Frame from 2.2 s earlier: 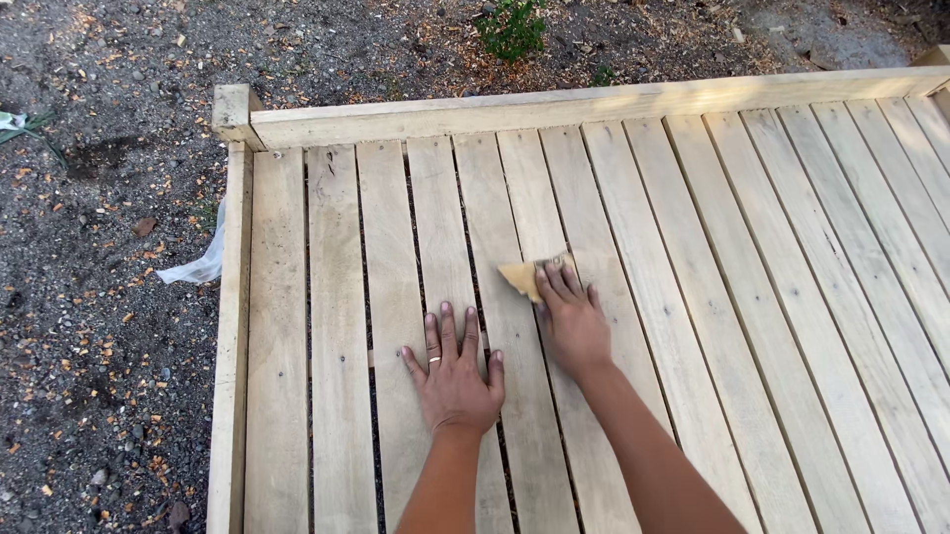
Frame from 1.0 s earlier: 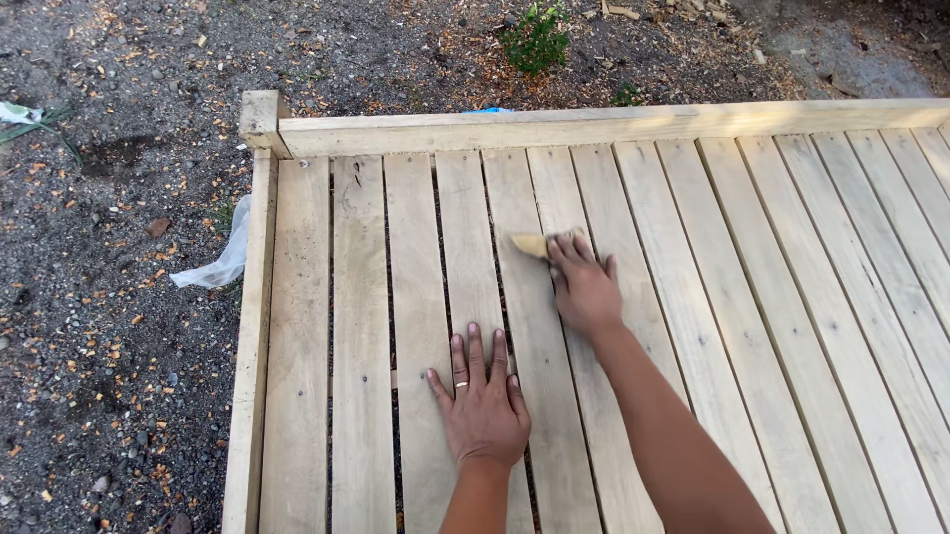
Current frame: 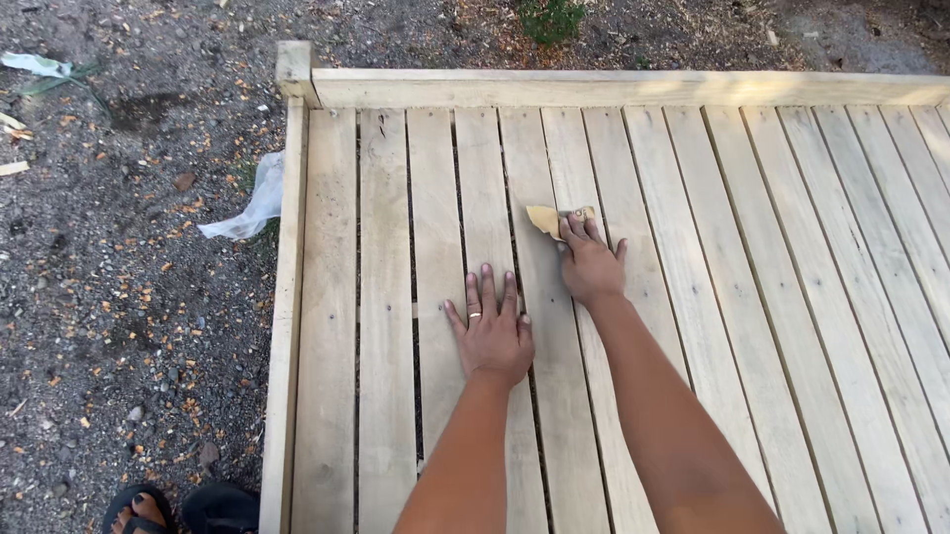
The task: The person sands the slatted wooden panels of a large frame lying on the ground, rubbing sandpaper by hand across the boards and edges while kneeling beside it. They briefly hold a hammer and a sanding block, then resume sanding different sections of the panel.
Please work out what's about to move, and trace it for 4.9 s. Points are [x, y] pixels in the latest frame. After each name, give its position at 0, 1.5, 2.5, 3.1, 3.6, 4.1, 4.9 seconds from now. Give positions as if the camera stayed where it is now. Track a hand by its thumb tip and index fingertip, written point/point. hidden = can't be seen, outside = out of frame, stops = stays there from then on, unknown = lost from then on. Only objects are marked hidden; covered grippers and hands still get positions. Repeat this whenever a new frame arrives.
tan sandpaper sheet: [560, 223] [610, 409] [527, 267] [528, 238] [578, 533] [490, 208] [483, 240]
left hand: [521, 310]/[506, 266] [519, 508]/[510, 448] [435, 417]/[418, 369] [437, 428]/[418, 378] [437, 422]/[419, 374] [437, 419]/[417, 370] [321, 359]/[307, 375]
right hand: [558, 238]/[553, 207] [609, 434]/[608, 394] [528, 290]/[524, 256] [528, 259]/[528, 225] [571, 531]/[570, 488] [485, 223]/[482, 192] [484, 263]/[481, 229]

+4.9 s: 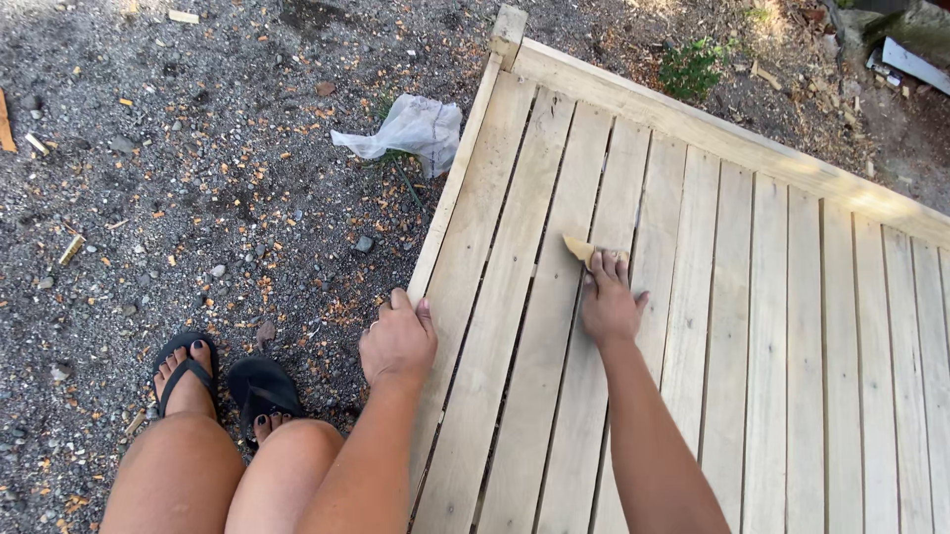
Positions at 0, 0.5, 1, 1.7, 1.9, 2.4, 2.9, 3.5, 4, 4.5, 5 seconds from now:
tan sandpaper sheet: [592, 254] [496, 509] [515, 270] [507, 215] [465, 394] [512, 198] [455, 397] [475, 357] [457, 452] [511, 214] [476, 380]
left hand: [423, 300]/[400, 309] [414, 303]/[387, 295] [419, 301]/[402, 304] [420, 300]/[406, 316] [422, 301]/[411, 314] [425, 306]/[416, 326] [384, 281]/[391, 282] [373, 257]/[395, 252] [393, 250]/[408, 248] [398, 258]/[406, 253] [410, 297]/[404, 302]
right hand: [587, 273]/[592, 243] [510, 522]/[506, 474] [517, 293]/[521, 259] [506, 233]/[511, 203] [477, 426]/[473, 379] [508, 220]/[514, 192] [459, 434]/[458, 382] [436, 366]/[440, 333] [416, 474]/[416, 432] [468, 205]/[480, 174] [443, 423]/[431, 371]

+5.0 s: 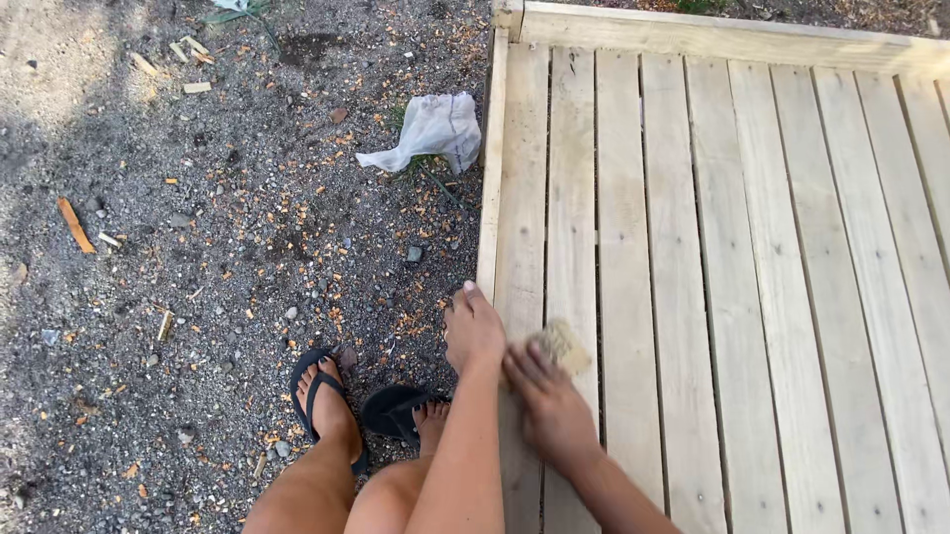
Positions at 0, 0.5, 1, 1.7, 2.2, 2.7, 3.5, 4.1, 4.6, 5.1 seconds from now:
tan sandpaper sheet: [555, 352] [547, 184] [551, 275] [541, 361] [543, 292] [567, 183] [578, 229] [597, 354] stops
left hand: [469, 286]/[463, 292] [472, 290]/[473, 303] [480, 295]/[473, 297] [481, 284]/[477, 288] [482, 280]/[477, 290] [481, 282]/[475, 292] [483, 285]/[456, 260] [500, 354]/[506, 332] [503, 350]/[506, 327] [508, 351]/[510, 329]
right hand: [533, 401]/[508, 353] [507, 203]/[504, 172] [525, 308]/[507, 271] [532, 414]/[508, 377] [535, 348]/[514, 310] [540, 192]/[534, 168] [551, 253]/[543, 227] [560, 397]/[557, 370] [541, 415]/[532, 402] [542, 405]/[536, 395]

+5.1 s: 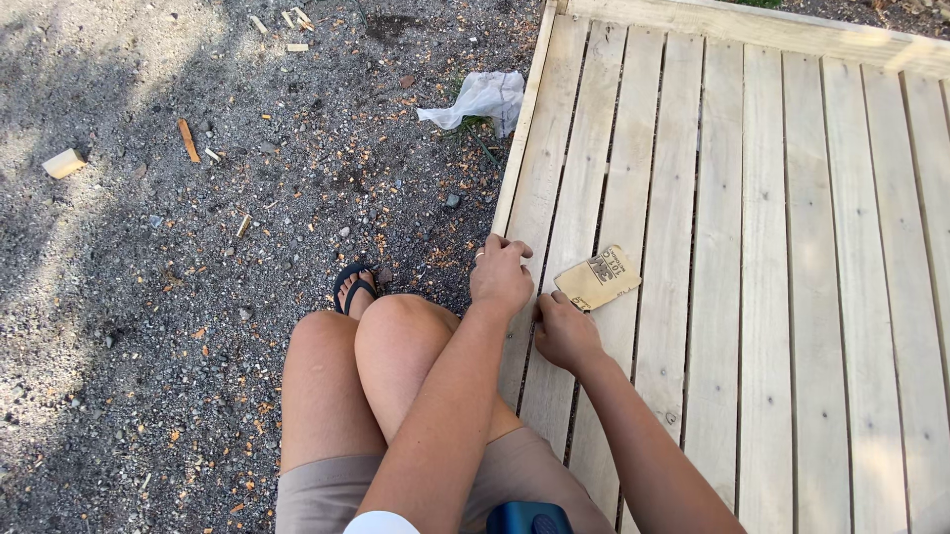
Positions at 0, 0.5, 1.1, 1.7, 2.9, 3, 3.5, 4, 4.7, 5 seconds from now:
tan sandpaper sheet: [597, 277] [597, 277] [597, 277] [597, 277] [550, 373] [551, 349] [560, 361] [557, 324] [560, 181] [552, 311]
left hand: [521, 273]/[526, 256] [522, 273]/[527, 256] [522, 273]/[528, 257] [521, 272]/[528, 255] [495, 255]/[479, 258] [495, 259]/[484, 259] [500, 242]/[479, 253] [493, 228]/[481, 237] [482, 238]/[472, 242] [483, 242]/[476, 246]
right hand: [545, 326]/[541, 318] [542, 332]/[537, 323] [542, 330]/[550, 327] [546, 380]/[551, 376] [533, 405]/[526, 370] [540, 382]/[530, 346] [548, 395]/[536, 363] [545, 362]/[533, 325] [533, 205]/[530, 177] [529, 350]/[515, 315]

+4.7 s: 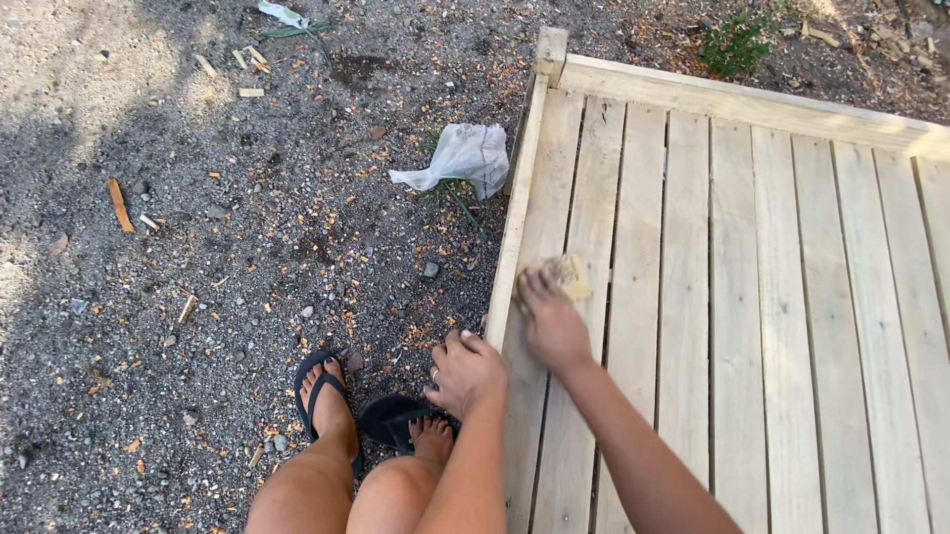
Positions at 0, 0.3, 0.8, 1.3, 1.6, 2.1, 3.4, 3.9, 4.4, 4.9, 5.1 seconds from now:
tan sandpaper sheet: [555, 280] [549, 428] [565, 195] [568, 180] [571, 249] [589, 309] [610, 390] [625, 248] outside [647, 255] [638, 376]
left hand: [467, 336]/[455, 334] [468, 340]/[460, 338] [468, 337]/[462, 340] [469, 338]/[460, 338] [468, 336]/[459, 338] [470, 335]/[461, 339] [467, 332]/[460, 340] [468, 334]/[458, 342] [527, 350]/[511, 312] [560, 389]/[550, 342] [558, 387]/[546, 341]
right hand: [525, 303]/[520, 270] [524, 470]/[507, 429] [521, 297]/[519, 265] [533, 193]/[533, 165] [546, 256]/[540, 243] [550, 319]/[556, 293] [593, 419]/[578, 377] [590, 245]/[590, 225] outside/[599, 500] [612, 253]/[607, 232] [607, 401]/[600, 369]

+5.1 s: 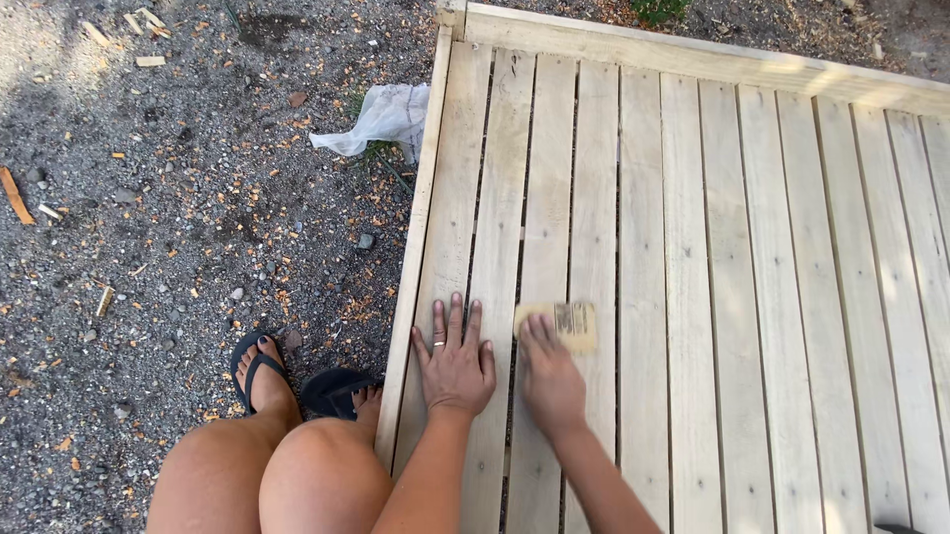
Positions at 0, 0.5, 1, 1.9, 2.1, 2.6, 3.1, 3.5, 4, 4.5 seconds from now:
tan sandpaper sheet: [555, 326] [556, 245] [592, 464] [618, 450] [627, 280] [622, 454] [622, 238] [623, 454] [642, 279] [660, 331]
left hand: [486, 344]/[473, 301] [486, 347]/[474, 304] [482, 348]/[471, 304] [496, 361]/[487, 318] [528, 377]/[518, 331] [526, 372]/[518, 323] [527, 370]/[518, 320] [525, 371]/[516, 322] [524, 368]/[514, 319] [519, 376]/[511, 328]
right hand: [530, 353]/[524, 323] [531, 256]/[522, 229] [565, 479]/[558, 451] [596, 476]/[587, 443] [598, 288]/[595, 264] [595, 478]/[589, 445] [593, 250]/[590, 231] [608, 483]/[591, 444] [616, 296]/[612, 273] [636, 352]/[630, 325]

